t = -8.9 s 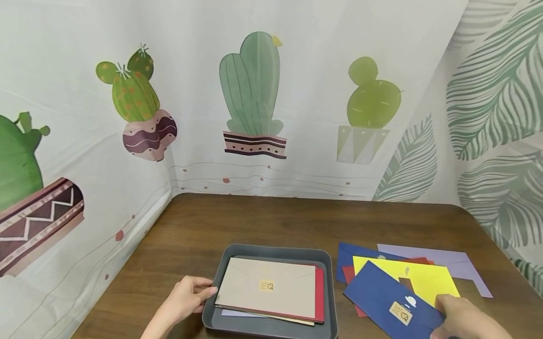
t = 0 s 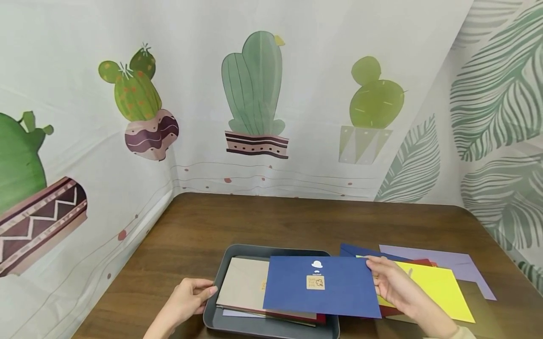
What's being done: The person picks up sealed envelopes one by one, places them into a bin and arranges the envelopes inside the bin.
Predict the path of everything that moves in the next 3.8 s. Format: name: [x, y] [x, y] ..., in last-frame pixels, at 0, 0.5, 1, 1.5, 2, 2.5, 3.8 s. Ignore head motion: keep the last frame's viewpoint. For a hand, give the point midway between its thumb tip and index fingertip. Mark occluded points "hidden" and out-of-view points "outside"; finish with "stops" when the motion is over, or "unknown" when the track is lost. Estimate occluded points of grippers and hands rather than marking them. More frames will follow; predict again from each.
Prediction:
blue envelope with tan stamp: [321, 285] [314, 285] [309, 284] [304, 284] [296, 286] [287, 285] [270, 285]
right hand: [355, 257] [352, 257] [341, 259] [337, 260] [328, 262] [321, 263] [311, 263]

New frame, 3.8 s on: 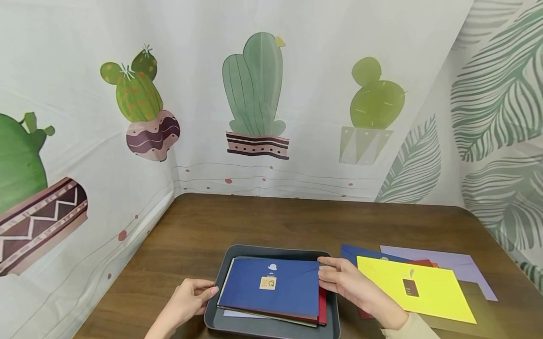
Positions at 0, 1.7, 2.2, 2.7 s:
right hand: [312, 264] [419, 272] [427, 276] unknown

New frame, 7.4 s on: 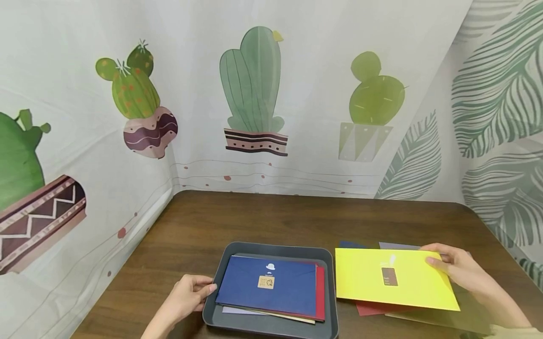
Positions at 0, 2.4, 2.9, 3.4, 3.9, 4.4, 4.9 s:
yellow envelope with brown stamp: hidden hidden [380, 275] [374, 277] [362, 279] [354, 281] [343, 283]

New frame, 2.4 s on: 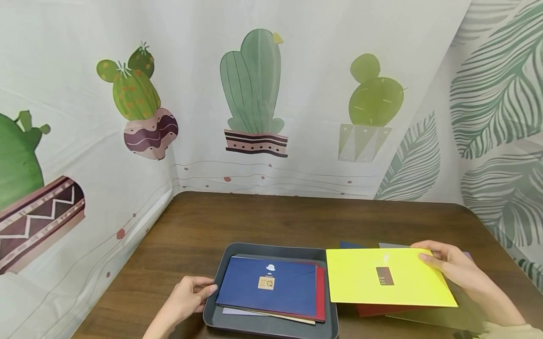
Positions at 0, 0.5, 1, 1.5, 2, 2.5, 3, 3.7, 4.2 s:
yellow envelope with brown stamp: hidden [380, 276] [374, 277] [362, 280] [354, 282] [343, 283] [332, 283] [316, 282] [307, 282]

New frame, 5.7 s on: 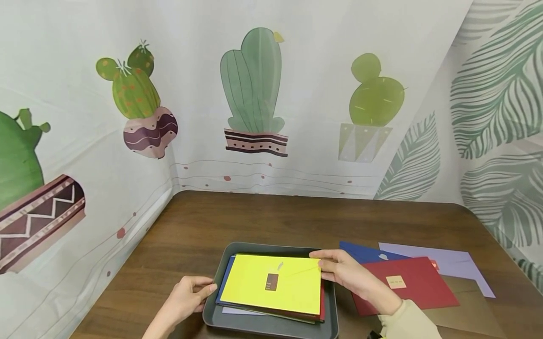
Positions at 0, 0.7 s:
right hand: [307, 258] [332, 246]

